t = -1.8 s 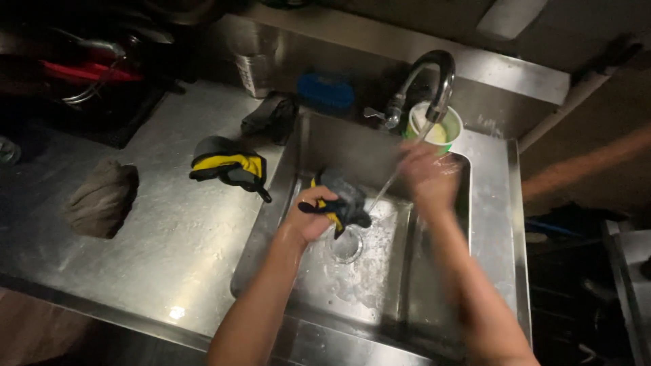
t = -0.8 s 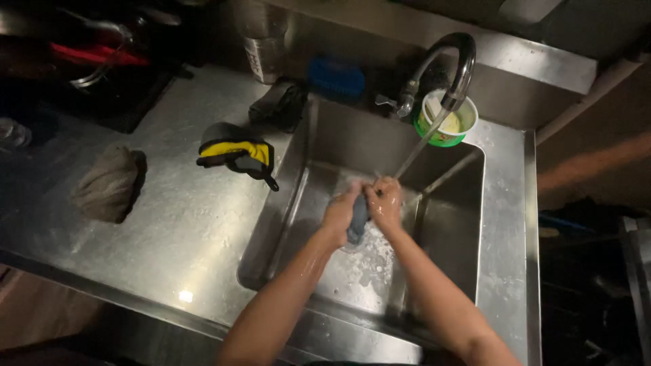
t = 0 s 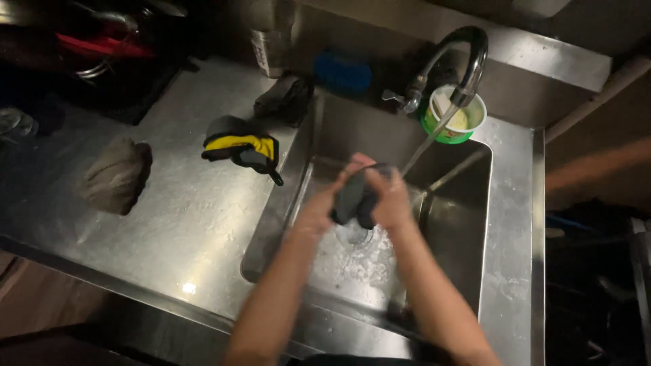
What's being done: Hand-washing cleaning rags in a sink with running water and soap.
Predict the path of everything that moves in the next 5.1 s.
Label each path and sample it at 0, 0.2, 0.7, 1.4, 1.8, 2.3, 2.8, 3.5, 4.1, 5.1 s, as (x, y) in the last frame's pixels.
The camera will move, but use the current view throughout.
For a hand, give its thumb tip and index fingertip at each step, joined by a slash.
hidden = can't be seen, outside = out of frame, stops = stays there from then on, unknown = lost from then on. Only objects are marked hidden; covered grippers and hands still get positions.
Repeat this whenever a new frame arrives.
yellow and gray microfiber cloth: (357, 198) (390, 224) (365, 225) (389, 214) (390, 187) (403, 217) (398, 175) (384, 173) (372, 172) (387, 231)
left hand: (341, 176)/(352, 181) (356, 188)/(364, 191) (375, 195)/(370, 194) (379, 165)/(395, 166) (374, 158)/(389, 169) (401, 163)/(409, 173) (400, 145)/(402, 142) (399, 166)/(405, 172) (423, 156)/(416, 143) (402, 184)/(411, 189)
right hand: (365, 178)/(355, 169) (347, 184)/(352, 185) (390, 150)/(396, 166) (380, 179)/(386, 164) (413, 158)/(417, 158) (400, 165)/(403, 167) (420, 173)/(423, 178) (402, 165)/(401, 175) (404, 170)/(409, 149) (418, 152)/(418, 159)

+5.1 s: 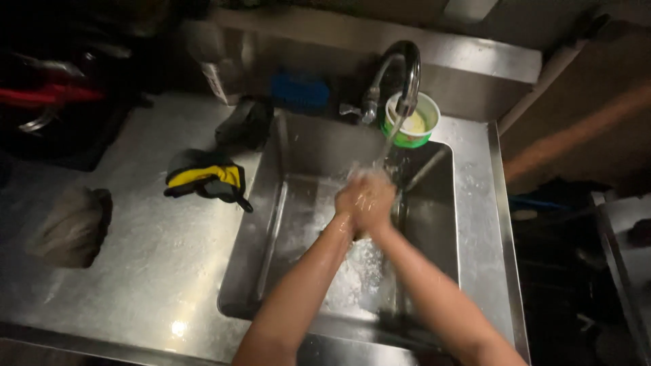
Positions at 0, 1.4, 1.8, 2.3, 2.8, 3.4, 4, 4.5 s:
yellow and gray microfiber cloth: (358, 234) (351, 176) (353, 168) (361, 174) (340, 180) (337, 178) (336, 173) (339, 184)
left hand: (367, 186)/(376, 189) (334, 155)/(361, 156) (335, 161)/(354, 161) (332, 160)/(354, 158) (323, 167)/(345, 168) (332, 167)/(353, 159) (332, 164)/(352, 162) (349, 179)/(362, 173)
right hand: (373, 153)/(375, 160) (372, 166)/(371, 155) (338, 183)/(347, 156) (364, 161)/(353, 161) (322, 205)/(320, 181) (338, 168)/(335, 147) (340, 181)/(348, 159) (361, 179)/(356, 170)

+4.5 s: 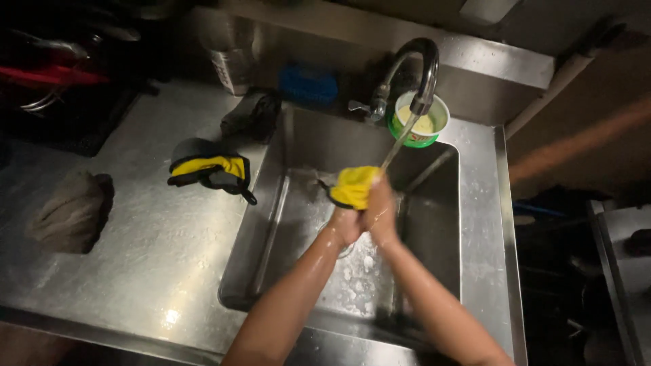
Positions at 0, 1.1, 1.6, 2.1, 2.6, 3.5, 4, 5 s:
yellow and gray microfiber cloth: (354, 188) (359, 202) (373, 209) (379, 177) (360, 201) (390, 222) (368, 193) (364, 205)
left hand: (364, 184)/(377, 179) (368, 181)/(370, 179) (375, 179)/(377, 187) (356, 172)/(361, 176) (380, 172)/(384, 180) (388, 166)/(386, 182) (364, 169)/(363, 166) (382, 156)/(381, 162)
right hand: (377, 185)/(372, 174) (339, 195)/(348, 186) (387, 164)/(389, 170) (376, 180)/(370, 163) (359, 182)/(364, 189) (393, 146)/(394, 147) (378, 199)/(380, 196) (386, 179)/(382, 173)

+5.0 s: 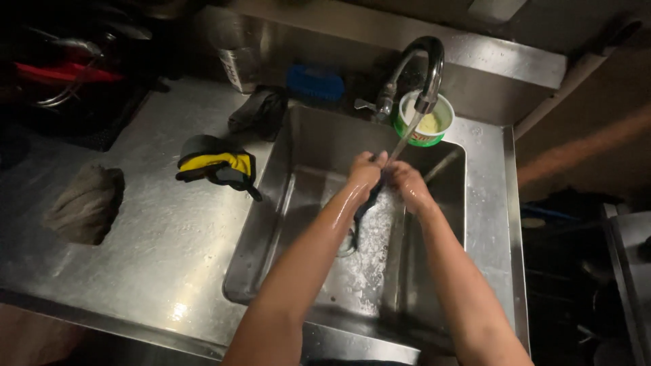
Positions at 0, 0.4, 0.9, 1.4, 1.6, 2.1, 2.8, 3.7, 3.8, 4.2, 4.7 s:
yellow and gray microfiber cloth: (367, 201) (368, 165) (399, 155) (386, 164) (385, 168) (381, 164) (376, 168) (215, 224) stops
brown rag: (85, 204) (85, 204) (85, 204) (85, 204) (85, 204) (85, 204) (85, 204) (85, 204) (85, 204) (103, 178) (397, 172)
left hand: (385, 152)/(384, 159) (345, 148)/(354, 153) (406, 150)/(394, 148) (364, 146)/(379, 153) (376, 152)/(374, 144) (388, 163)/(384, 156) (388, 169)/(378, 151) (204, 236)/(163, 197) (142, 229)/(94, 199) (87, 185)/(94, 177) (397, 178)/(389, 156)
right hand: (390, 176)/(386, 170) (384, 174)/(394, 151) (413, 148)/(381, 152) (407, 123)/(396, 142) (409, 124)/(398, 134) (404, 127)/(394, 140) (394, 138)/(384, 146) (446, 314)/(483, 279) (463, 344)/(508, 320) (453, 236)/(497, 216) (436, 167)/(428, 154)

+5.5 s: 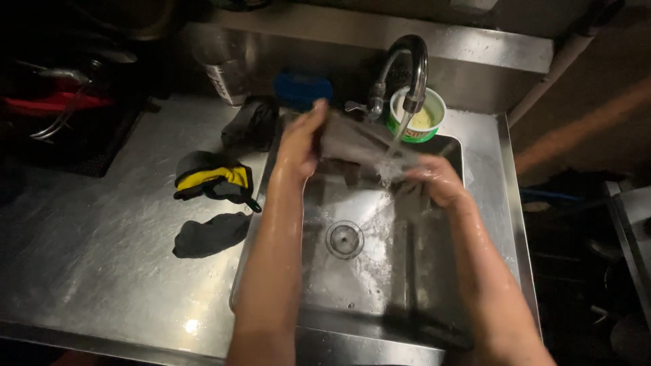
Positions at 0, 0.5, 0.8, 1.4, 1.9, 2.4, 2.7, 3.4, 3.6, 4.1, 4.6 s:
yellow and gray microfiber cloth: (214, 178) (214, 178) (214, 178) (214, 178) (214, 178) (214, 178) (214, 178) (214, 178) (214, 178) (194, 181) (300, 186)
brown rag: (368, 150) (374, 194) (376, 171) (365, 174) (391, 167) (371, 175) (374, 166) (369, 190) (347, 202) (164, 231) (119, 245)
left hand: (332, 114)/(343, 116) (370, 152)/(372, 163) (388, 162)/(371, 151) (343, 161)/(360, 166) (402, 163)/(391, 152) (368, 144)/(381, 142) (377, 175)/(359, 138) (379, 204)/(375, 196) (348, 223)/(343, 207) (156, 249)/(134, 227) (202, 201)/(175, 170)
right hand: (406, 177)/(399, 167) (382, 156)/(390, 157) (392, 172)/(389, 175) (368, 171)/(374, 151) (412, 152)/(374, 151) (370, 133)/(375, 152) (384, 137)/(376, 138) (363, 157)/(380, 174) (341, 171)/(358, 182) (225, 202)/(217, 176) (317, 164)/(312, 159)

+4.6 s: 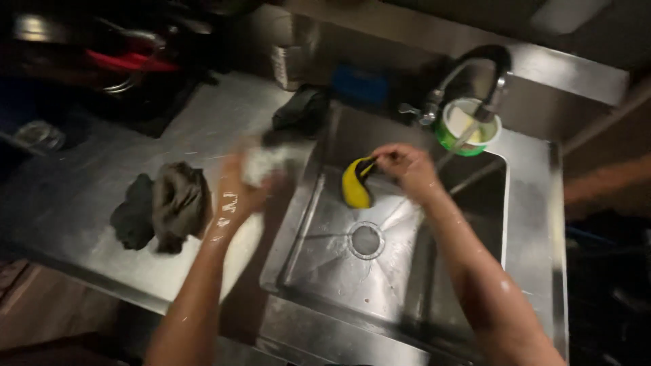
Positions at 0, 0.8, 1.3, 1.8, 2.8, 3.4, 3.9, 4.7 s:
yellow and gray microfiber cloth: (358, 181) (431, 186) (439, 193) (448, 191) (409, 169) (405, 188) (422, 194) (400, 169)
white soap bar: (459, 120) (459, 120) (473, 137) (491, 159) hidden hidden hidden hidden
left hand: (261, 178)/(241, 145) (421, 183)/(417, 183) (450, 175)/(440, 180) (441, 159)/(451, 153) (407, 170)/(428, 177) (393, 162)/(400, 163) (398, 163)/(423, 162) (386, 162)/(413, 173)
right hand: (377, 161)/(373, 155) (456, 143)/(457, 149) (470, 117)/(476, 111) (498, 147)/(499, 132) (429, 173)/(437, 154) (415, 182)/(418, 167) (387, 194)/(397, 172) (401, 182)/(414, 168)

